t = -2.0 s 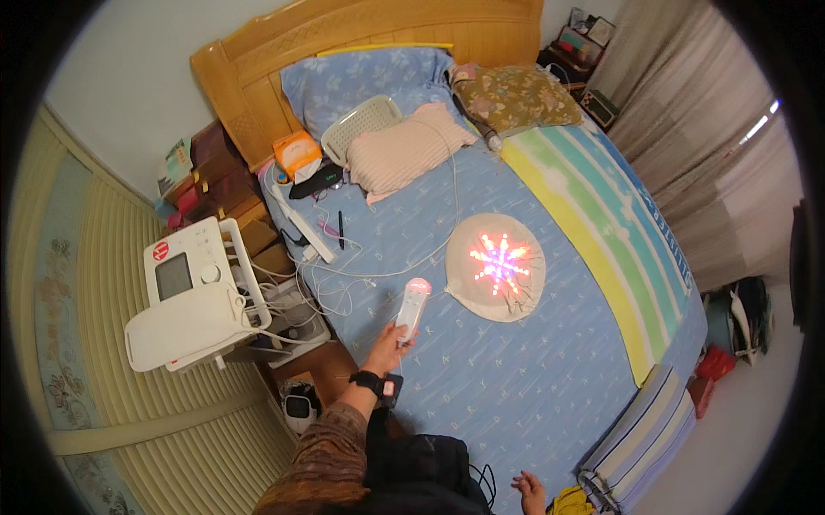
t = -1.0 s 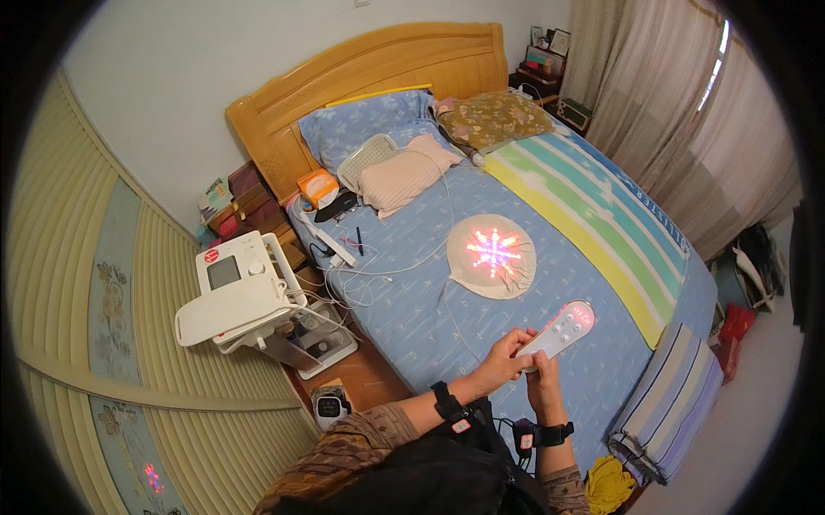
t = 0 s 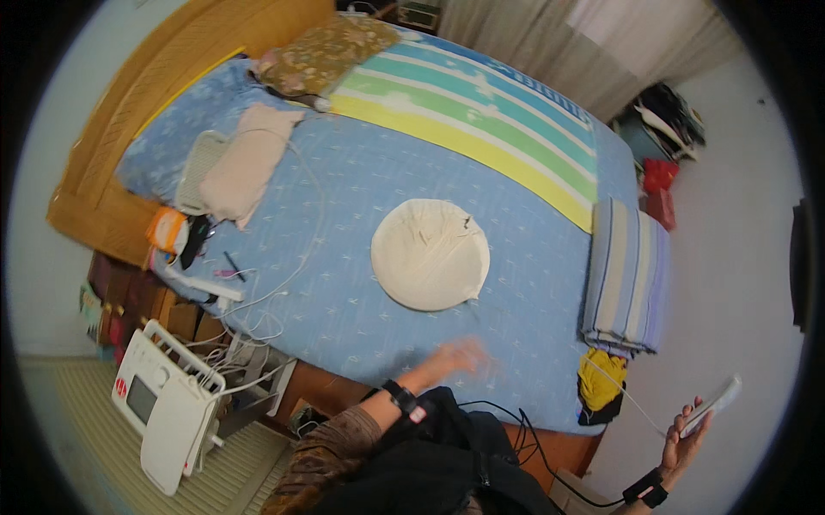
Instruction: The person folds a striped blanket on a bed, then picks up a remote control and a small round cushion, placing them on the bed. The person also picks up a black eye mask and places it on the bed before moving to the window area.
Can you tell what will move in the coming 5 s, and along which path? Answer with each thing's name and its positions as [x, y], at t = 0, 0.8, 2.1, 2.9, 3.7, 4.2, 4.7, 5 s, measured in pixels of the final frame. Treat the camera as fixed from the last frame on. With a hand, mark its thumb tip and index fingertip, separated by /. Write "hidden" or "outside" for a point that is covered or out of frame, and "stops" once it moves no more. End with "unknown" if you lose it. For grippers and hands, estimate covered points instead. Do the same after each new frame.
white wired remote control: [710, 406] [605, 385] [520, 332] [689, 329] [657, 278] stops
round cream cushion: [431, 255] [441, 263] [453, 316] [654, 274] [651, 280] stops
left hand: [463, 364]/[471, 352] [451, 294]/[452, 294] [430, 311]/[425, 306] [642, 251]/[635, 239] [433, 352]/[430, 351] [336, 399]/[336, 394] [313, 357]/[315, 353] [305, 342]/[309, 339]
right hand: [707, 409]/[696, 396] [595, 397]/[590, 395] [517, 334]/[512, 332] [684, 331]/[680, 330] [662, 309]/[669, 310] [569, 346]/[565, 341] [574, 383]/[566, 383] [529, 383]/[528, 379]

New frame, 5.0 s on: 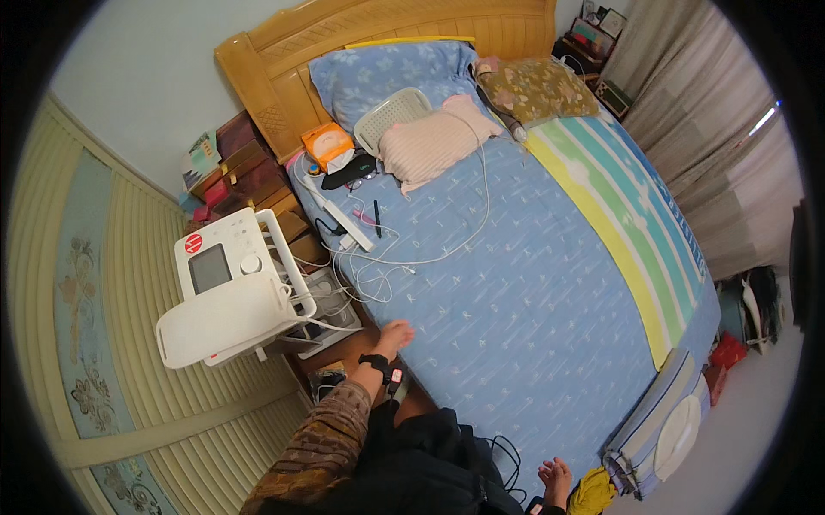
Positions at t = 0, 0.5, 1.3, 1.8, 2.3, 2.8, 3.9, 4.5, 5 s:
white power strip: [349, 227] [349, 227] [349, 227] [347, 222] [361, 204] [362, 203] [351, 224] stops
black eye mask: [349, 171] [349, 171] [349, 171] [349, 171] [349, 171] [349, 171] [349, 171] [366, 163] [365, 155]
left hand: [406, 323]/[408, 322] [379, 321]/[382, 319] [364, 248]/[359, 253] [372, 246]/[356, 246] [384, 227]/[376, 224] [375, 226]/[367, 223] [364, 198]/[359, 192] [351, 181]/[351, 164] [352, 161]/[344, 145]
right hand: [558, 464]/[556, 461] [549, 429]/[545, 427] [551, 445]/[547, 446] [509, 392]/[507, 392] [509, 391]/[507, 391] [505, 373]/[504, 373] [498, 377]/[495, 379] stops

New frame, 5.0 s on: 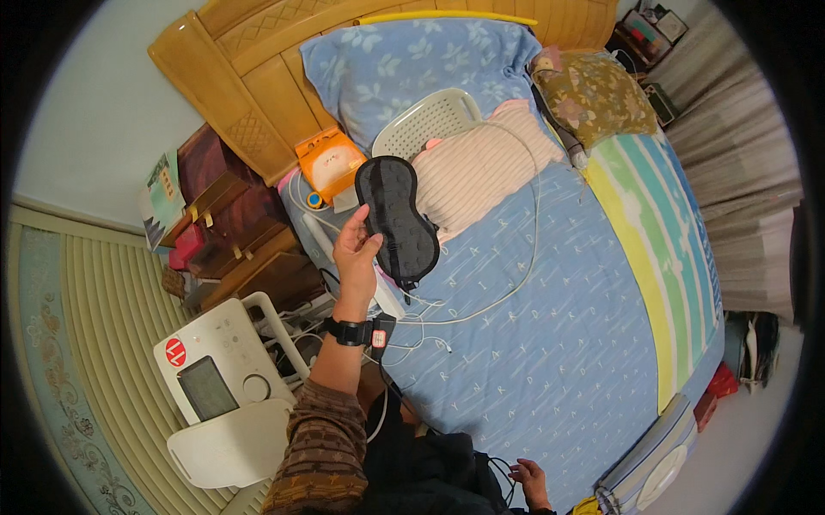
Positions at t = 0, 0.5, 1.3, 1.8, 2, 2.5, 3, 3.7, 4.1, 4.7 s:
black eye mask: [397, 221] [426, 276] [513, 389] [515, 405] [514, 423] outside outside [516, 410] [500, 385] [513, 376]
left hand: [379, 236]/[364, 205] [412, 275]/[418, 265] [488, 383]/[493, 365] [507, 418]/[519, 393] [499, 417]/[513, 396] outside outside [503, 406]/[521, 396] [496, 393]/[508, 382] [505, 408]/[513, 382]
right hand: [522, 466]/[518, 462] [524, 460]/[520, 456] [533, 391]/[523, 369] [509, 448]/[498, 436] [521, 459]/[514, 451] [551, 509]/outside [555, 514]/outside [543, 441]/[538, 444] [536, 420]/[530, 412] [548, 413]/[539, 407]

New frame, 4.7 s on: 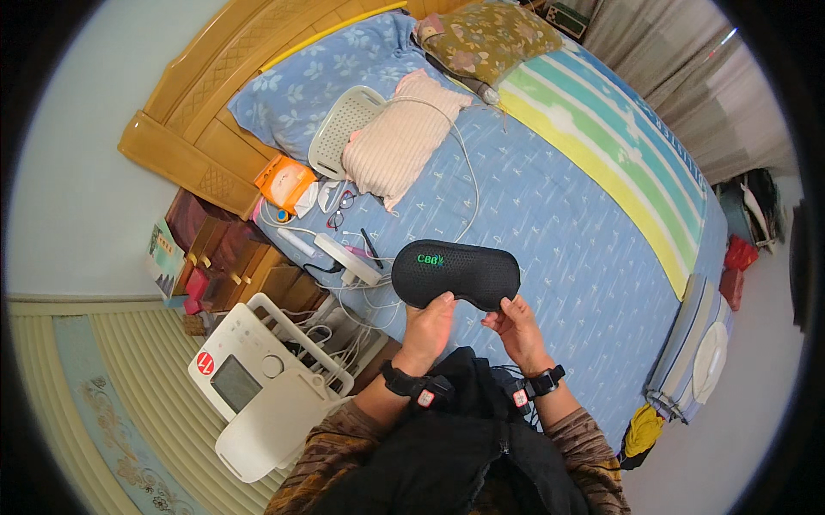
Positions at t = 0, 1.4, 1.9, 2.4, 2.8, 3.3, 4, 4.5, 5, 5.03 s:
black eye mask: [455, 274] [420, 279] [381, 208] stops
left hand: [448, 297]/[443, 271] [406, 279]/[408, 274] [392, 255]/[393, 253] [421, 314]/[424, 312] [441, 346]/[443, 347] [510, 353]/[510, 362] [621, 454]/[621, 452] outside/[598, 507] [621, 483]/[611, 485] [623, 486]/[612, 488]
right hand: [506, 299]/[496, 298] [557, 337]/[550, 333] [559, 366]/[552, 364] [591, 413]/[585, 412] [571, 491]/[569, 488] outside outside outside outside outside

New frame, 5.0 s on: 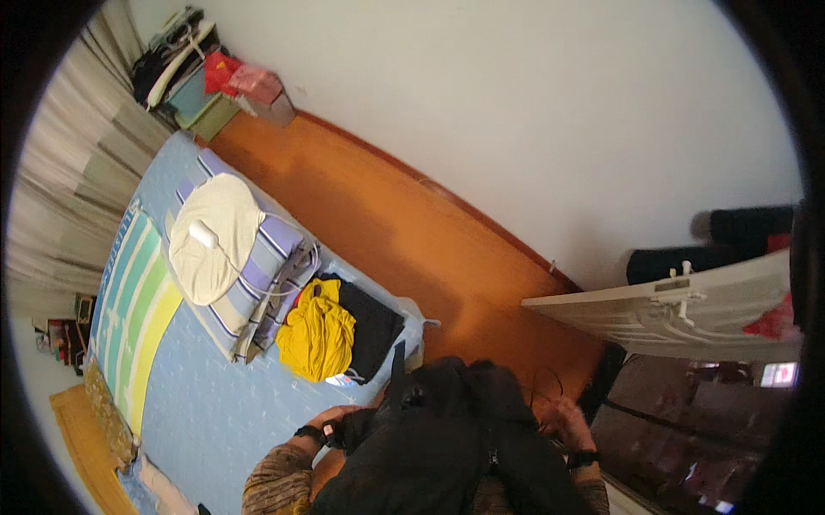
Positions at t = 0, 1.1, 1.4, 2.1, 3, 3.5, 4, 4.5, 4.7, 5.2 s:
beige-pink curtain panel: [84, 144] [84, 144] [84, 144] [84, 144] [84, 144] [84, 144] [84, 144] [84, 144] [64, 146] [57, 128]
left hand: [361, 407]/[373, 411] [413, 402]/[412, 396] [286, 246]/[284, 244] [187, 96]/[187, 97] [115, 123]/[116, 123] [98, 123]/[99, 127] [79, 143]/[78, 148] [65, 179]/[63, 184] [61, 184]/[59, 187] [65, 147]/[57, 156]
right hand: [558, 405]/[551, 404] [482, 164]/[480, 170] [465, 107]/[465, 111] [323, 39]/[322, 42] [222, 21]/[222, 23] [167, 44]/[167, 47] [175, 30]/[178, 31] [107, 72]/[111, 73] [97, 90]/[99, 90] [98, 93]/[100, 93]

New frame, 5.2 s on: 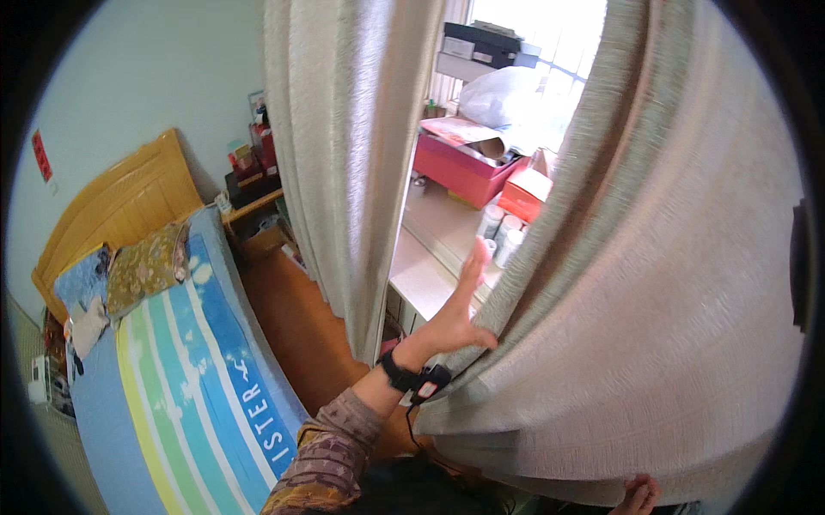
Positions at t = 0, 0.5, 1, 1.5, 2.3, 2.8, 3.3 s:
beige-pink curtain panel: [638, 277] [761, 391] [748, 448] [705, 413] stops
beige-pink curtain panel: [346, 161] [346, 161] [346, 161] [318, 116] [327, 107] [258, 86] [246, 79]
left hand: [509, 348]/[496, 253] [652, 510]/[683, 464] [662, 510]/[677, 489] [443, 335]/[405, 305] [339, 198]/[298, 194] [313, 175]/[277, 173] [286, 144]/[280, 144]
right hand: [644, 484]/[643, 475] outside/[623, 502] [626, 482]/[632, 482] [580, 453]/[575, 457] [533, 402]/[544, 395] [509, 282]/[515, 271] [446, 222]/[457, 219]

